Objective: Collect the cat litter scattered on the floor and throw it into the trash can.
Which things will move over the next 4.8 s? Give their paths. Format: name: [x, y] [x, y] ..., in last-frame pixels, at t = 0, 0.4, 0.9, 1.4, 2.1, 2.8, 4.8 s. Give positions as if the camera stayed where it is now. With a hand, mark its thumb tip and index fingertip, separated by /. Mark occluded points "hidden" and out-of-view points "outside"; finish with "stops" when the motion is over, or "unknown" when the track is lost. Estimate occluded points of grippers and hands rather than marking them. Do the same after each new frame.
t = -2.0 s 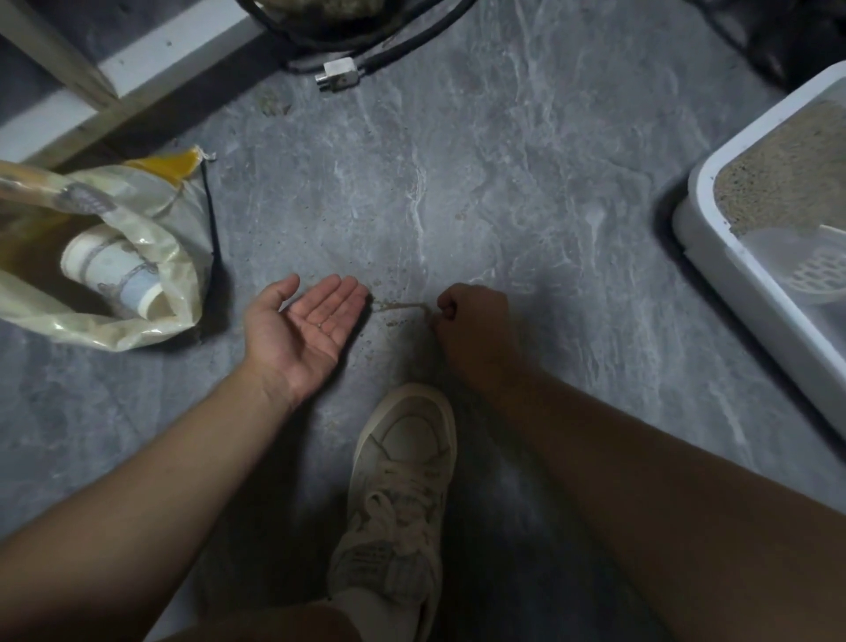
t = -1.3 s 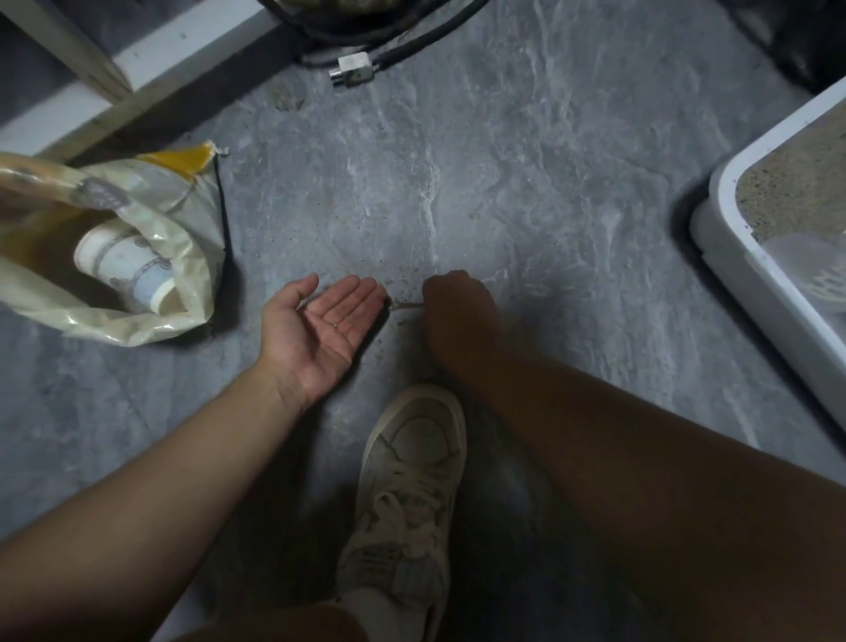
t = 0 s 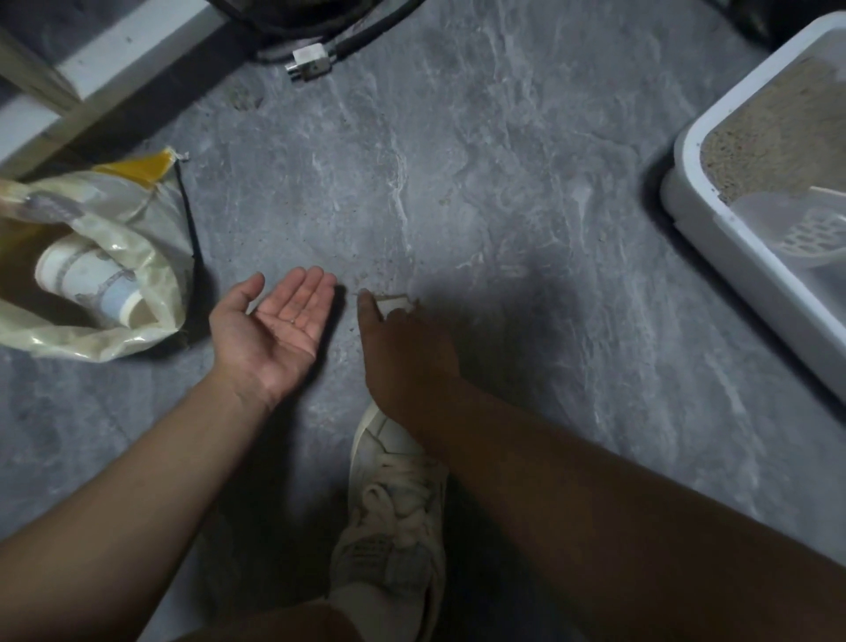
cat litter granules: [389, 297] [403, 302] [401, 299] [408, 300] [403, 301] stops
left hand: [276, 274]/[313, 268] [281, 275]/[320, 266] [267, 269]/[306, 261] [273, 271]/[313, 263] [281, 274]/[320, 265] [313, 280]/[354, 283] [308, 281]/[348, 278]
right hand: [381, 331]/[370, 282] [375, 341]/[388, 273] [363, 336]/[381, 275] [372, 331]/[401, 269] [392, 340]/[395, 289] [427, 304]/[430, 297] [319, 324]/[326, 305]

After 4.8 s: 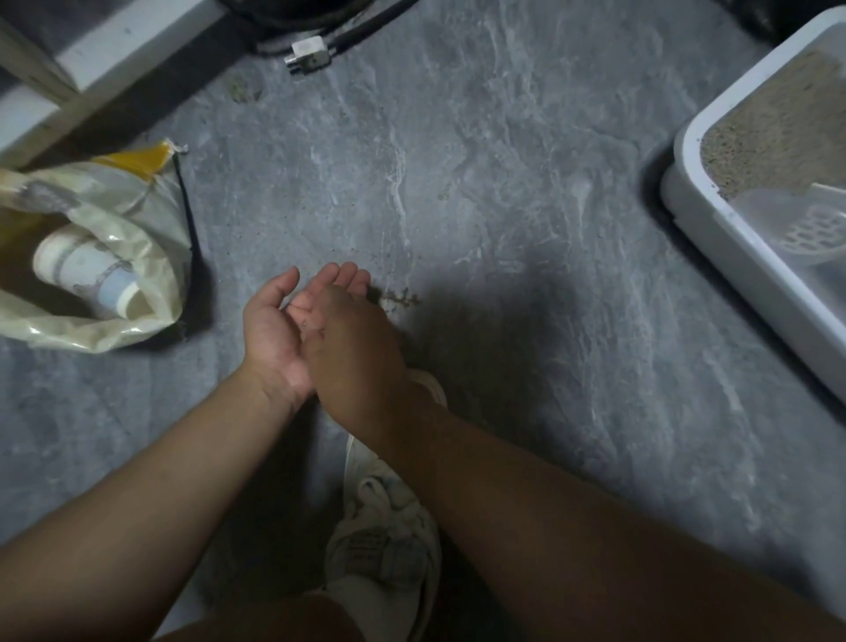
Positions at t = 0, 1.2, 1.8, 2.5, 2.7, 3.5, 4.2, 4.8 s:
cat litter granules: [399, 297] [406, 299] [403, 298] [395, 300] [388, 302] [349, 313] [313, 323] [310, 321]
left hand: [305, 274]/[345, 271] [296, 274]/[336, 271] [302, 274]/[343, 272] [300, 274]/[341, 273] [301, 272]/[341, 272] [321, 266]/[364, 268] [297, 276]/[334, 274] [298, 272]/[338, 271]
right hand: [315, 316]/[323, 298] [385, 342]/[404, 297] [407, 341]/[426, 301] [410, 300]/[414, 298] [405, 291]/[402, 282] [322, 322]/[330, 337] [420, 305]/[422, 306] [396, 287]/[387, 277]

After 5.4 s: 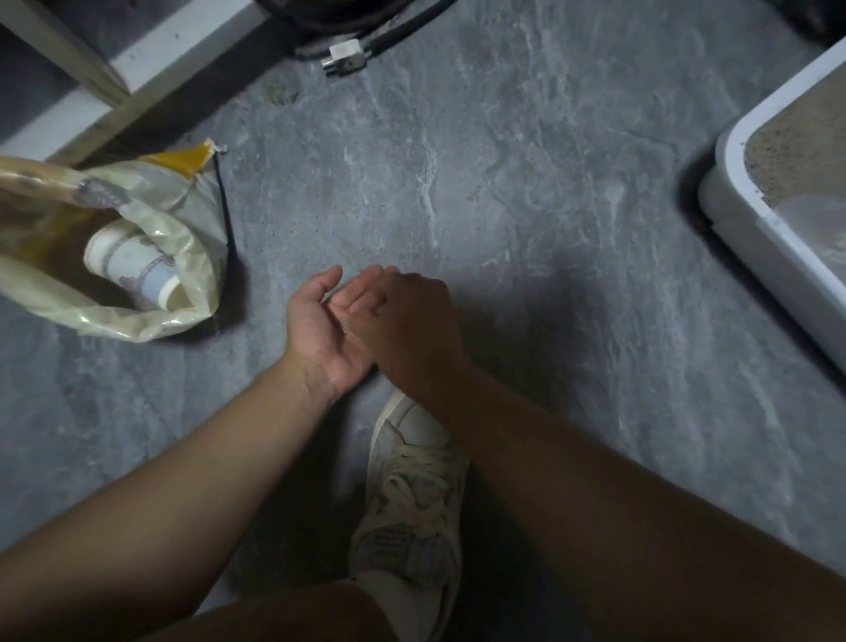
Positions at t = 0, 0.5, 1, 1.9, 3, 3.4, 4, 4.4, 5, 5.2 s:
left hand: [347, 272]/[388, 273] [391, 251]/[435, 251] [465, 247]/[509, 248] unknown
right hand: [372, 304]/[379, 313] [474, 333]/[475, 276] [445, 309]/[462, 289] unknown

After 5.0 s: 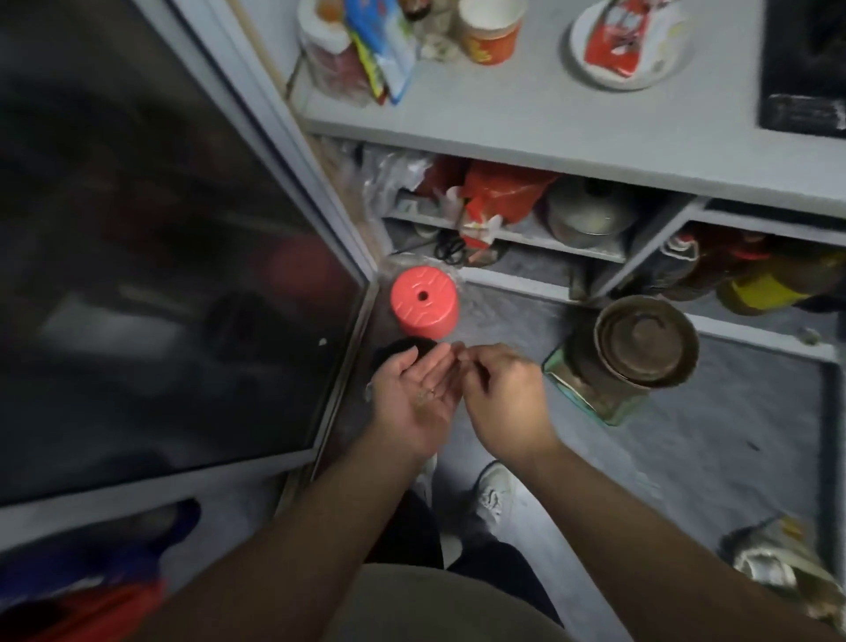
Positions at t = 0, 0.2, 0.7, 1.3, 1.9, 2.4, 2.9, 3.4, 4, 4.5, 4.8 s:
cat litter granules: [423, 396] [382, 388] [341, 380] [387, 380] hidden hidden hidden hidden hidden hidden hidden
left hand: [421, 352]/[456, 350] [377, 355]/[409, 349] [343, 353]/[365, 350] [383, 354]/[406, 355] [377, 364]/[407, 371] [370, 351]/[399, 364] [376, 339]/[404, 344] [409, 365]/[408, 356] [435, 390]/[447, 369] [399, 344]/[421, 357] [398, 334]/[416, 342]
right hand: [470, 364]/[459, 360] [418, 356]/[409, 359] [373, 360]/[368, 360] [412, 364]/[403, 365] [409, 381]/[401, 376] [372, 367]/[377, 364] [391, 349]/[391, 358] [449, 355]/[423, 362] [440, 368]/[425, 372] [410, 348]/[404, 349] [420, 357]/[404, 365]

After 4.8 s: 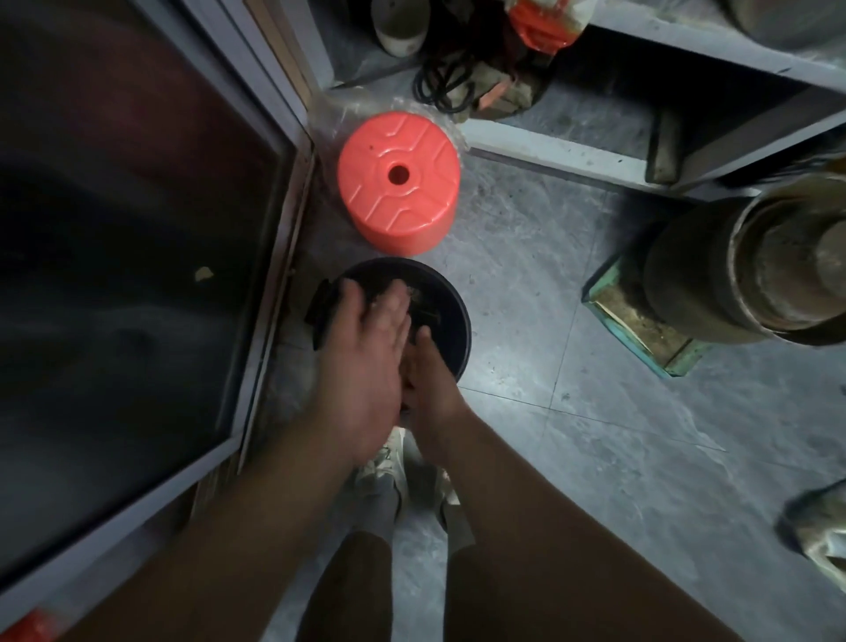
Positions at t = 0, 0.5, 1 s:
left hand: [366, 280]/[408, 289] [373, 302]/[420, 323] [448, 370]/[458, 319]
right hand: [417, 322]/[379, 333] [387, 342]/[372, 329] [448, 339]/[412, 343]

